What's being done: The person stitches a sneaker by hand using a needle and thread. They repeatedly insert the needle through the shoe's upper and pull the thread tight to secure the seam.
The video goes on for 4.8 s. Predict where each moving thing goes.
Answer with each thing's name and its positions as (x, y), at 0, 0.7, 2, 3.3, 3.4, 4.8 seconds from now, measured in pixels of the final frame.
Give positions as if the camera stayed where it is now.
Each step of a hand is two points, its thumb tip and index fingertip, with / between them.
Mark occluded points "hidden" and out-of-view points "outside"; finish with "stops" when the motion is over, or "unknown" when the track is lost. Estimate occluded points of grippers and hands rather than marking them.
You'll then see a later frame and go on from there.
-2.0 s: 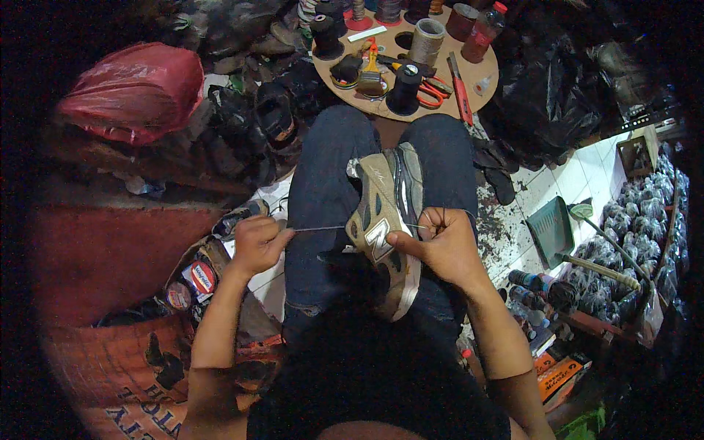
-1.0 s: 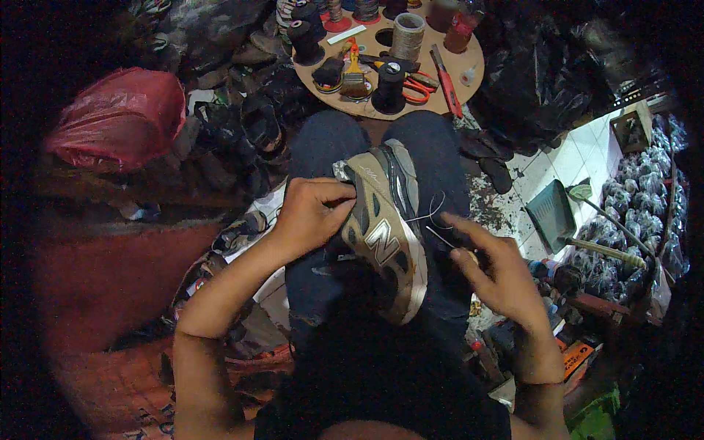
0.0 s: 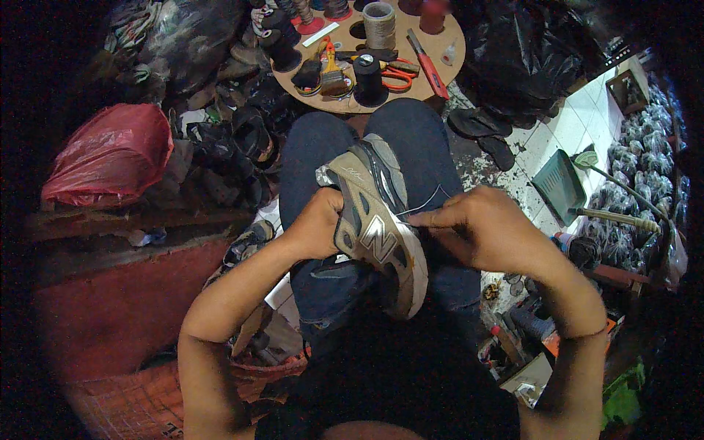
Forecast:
yellow-handled stitching awl: (442, 229) (417, 218) (478, 207) (442, 218) (437, 215) (502, 206)
white stitching thread: (427, 202) hidden (434, 212) (405, 215) (409, 214) (310, 237)
left hand: (372, 241)/(377, 222) (373, 234)/(375, 222) (361, 226)/(365, 217) (368, 232)/(378, 206) (370, 230)/(380, 205) (269, 246)/(271, 247)
right hand: (443, 234)/(416, 220) (422, 214)/(415, 213) (468, 250)/(512, 212) (440, 207)/(443, 217) (416, 221)/(439, 224) (501, 202)/(495, 191)

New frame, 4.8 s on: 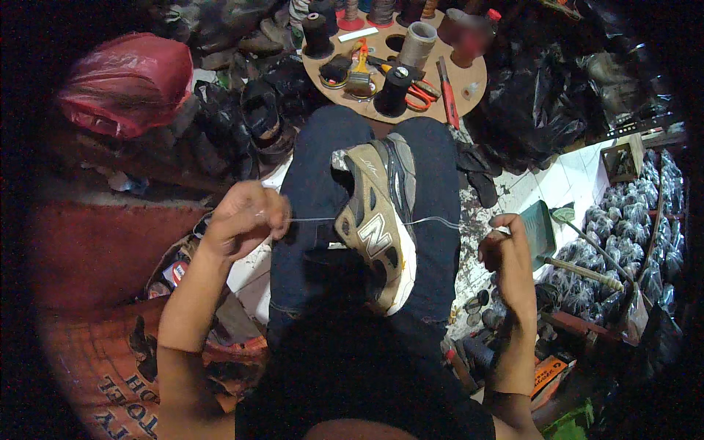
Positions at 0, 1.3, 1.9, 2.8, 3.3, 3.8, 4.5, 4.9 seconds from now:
yellow-handled stitching awl: (491, 233) (439, 232) (435, 228) (426, 232) (478, 236) (543, 188) (455, 237) (431, 235)
white stitching thread: (312, 220) (424, 224) hidden hidden (437, 230) (461, 200) (420, 226) (427, 232)
left hand: (271, 219)/(271, 221) (382, 240)/(382, 217) (381, 235)/(381, 215) (379, 230)/(377, 215) (370, 224)/(377, 205) (308, 177)/(303, 185) (377, 239)/(389, 215) (366, 234)/(364, 216)
right hand: (491, 230)/(486, 219) (451, 242)/(430, 237) (445, 236)/(428, 233) (434, 237)/(437, 227) (467, 273)/(495, 243) (587, 188)/(558, 158) (432, 251)/(444, 240) (393, 246)/(435, 252)

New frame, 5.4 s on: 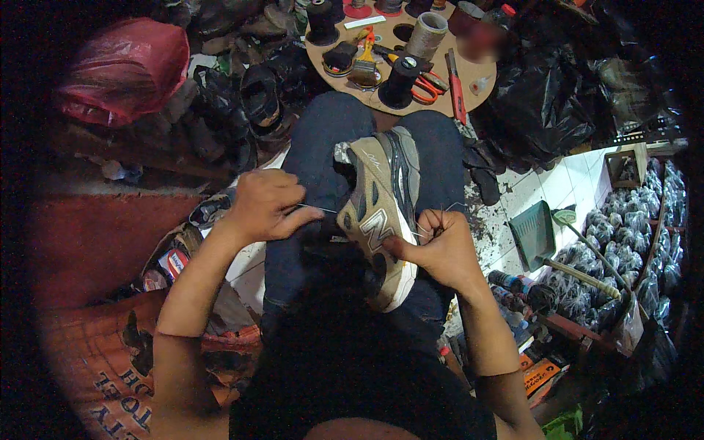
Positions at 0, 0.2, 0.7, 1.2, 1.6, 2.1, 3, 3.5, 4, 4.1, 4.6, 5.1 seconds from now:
tan New Balance sneaker: (384, 217) (383, 218) (383, 217) (374, 219) (361, 220) (348, 220) (365, 222) (372, 222) (372, 221) (372, 222) (373, 225) (382, 220)
yellow-handled stitching awl: (429, 234) (424, 236) (439, 239) (427, 248) (407, 235) (394, 236) (446, 267) hidden hidden hidden hidden hidden
white stitching thread: (321, 210) (306, 214) (307, 214) (449, 222) (444, 220) (442, 223) (425, 234) hidden hidden hidden hidden (274, 201)
left hand: (317, 215)/(286, 207) (278, 211)/(254, 214) (253, 204)/(255, 211) (360, 229)/(372, 209) (347, 248)/(366, 193) (330, 256)/(353, 182) (350, 261)/(371, 203) (358, 255)/(373, 193) (359, 254)/(375, 190) (359, 252)/(375, 191) (358, 258)/(368, 197) (383, 233)/(393, 206)
right hand: (388, 242)/(437, 247) (384, 243)/(432, 245) (394, 259)/(425, 246) (397, 252)/(410, 249) (402, 227)/(401, 245) (396, 228)/(396, 249) (441, 269)/(420, 250) (453, 247)/(432, 236) (441, 252)/(438, 241) (438, 244)/(432, 234) (436, 244)/(414, 232) (426, 243)/(415, 225)

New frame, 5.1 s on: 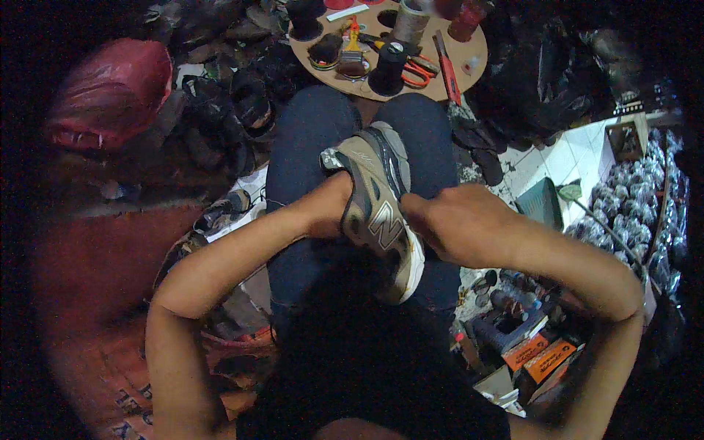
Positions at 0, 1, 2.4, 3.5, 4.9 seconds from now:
yellow-handled stitching awl: hidden (446, 196) (427, 227) (504, 229) (442, 231)
white stitching thread: (271, 202) (431, 207) (431, 217) (302, 217) (296, 203)
left hand: (384, 225)/(393, 195) (346, 211)/(342, 200) (356, 226)/(345, 208) (226, 221)/(229, 216) (386, 246)/(397, 212)
right hand: (429, 232)/(417, 213) (454, 251)/(469, 199) (389, 232)/(431, 239) (508, 208)/(501, 190) (447, 233)/(433, 232)

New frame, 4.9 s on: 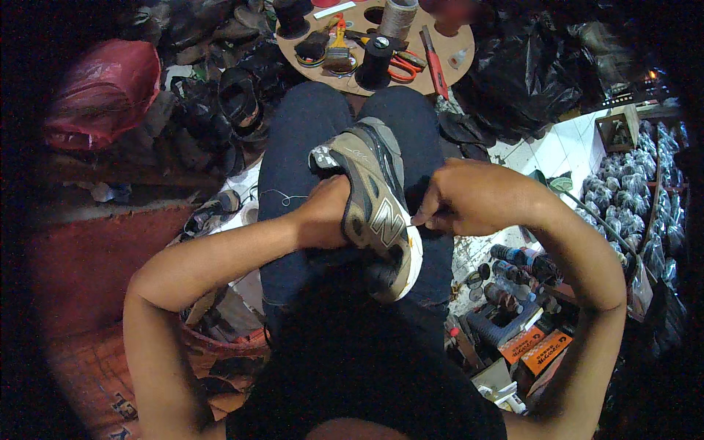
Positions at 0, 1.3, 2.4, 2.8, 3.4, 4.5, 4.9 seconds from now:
tan New Balance sneaker: (382, 209) (379, 208) (379, 204) (379, 204) (372, 198) stops
yellow-handled stitching awl: (431, 221) (415, 226) (439, 204) (560, 166) (449, 250) (415, 220) (416, 222)
white stitching thread: (284, 198) (253, 196) (425, 216) (447, 199) (422, 215) (290, 200) (282, 197)
left hand: (376, 238)/(386, 204) (373, 224)/(376, 195) (318, 206)/(306, 206) (278, 166)/(278, 176) (351, 197)/(367, 184) (268, 197)/(241, 202) (238, 187)/(227, 184)
right hand: (436, 223)/(422, 223) (422, 232)/(425, 213) (448, 263)/(461, 218) (616, 175)/(567, 112) (461, 207)/(449, 199) (378, 230)/(420, 235) (381, 236)/(423, 238)

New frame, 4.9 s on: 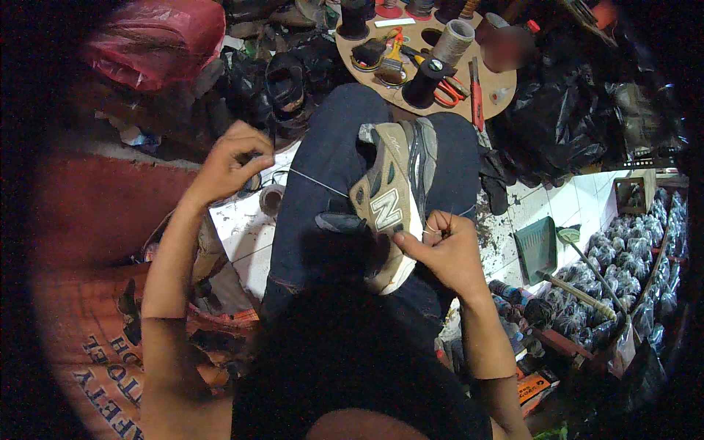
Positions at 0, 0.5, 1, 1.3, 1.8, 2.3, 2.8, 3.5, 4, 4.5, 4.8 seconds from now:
yellow-handled stitching awl: (433, 233) (441, 238) (506, 252) (453, 261) (460, 256) (459, 249) hidden hidden hidden hidden hidden
white stitching thread: (316, 181) (437, 235) (436, 236) (439, 235) (444, 235) (304, 177) (308, 178) (310, 201) (209, 228) (310, 232) (320, 222)
left hand: (274, 162)/(264, 157) (383, 183)/(385, 174) (361, 226)/(388, 186) (361, 229)/(389, 186) (365, 239)/(398, 199) (374, 242)/(406, 205) (391, 235)/(406, 214) (255, 197)/(265, 170) (56, 163)/(51, 141) (241, 239)/(245, 204) (292, 225)/(296, 214)
right hand: (398, 239)/(436, 249) (403, 256)/(441, 253) (508, 239)/(503, 231) (447, 262)/(438, 241) (466, 259)/(447, 249) (456, 250)/(444, 248) (442, 247)/(435, 244) (434, 250)/(434, 241) (438, 253)/(435, 240) (440, 253)/(433, 241) (439, 253)/(441, 243)

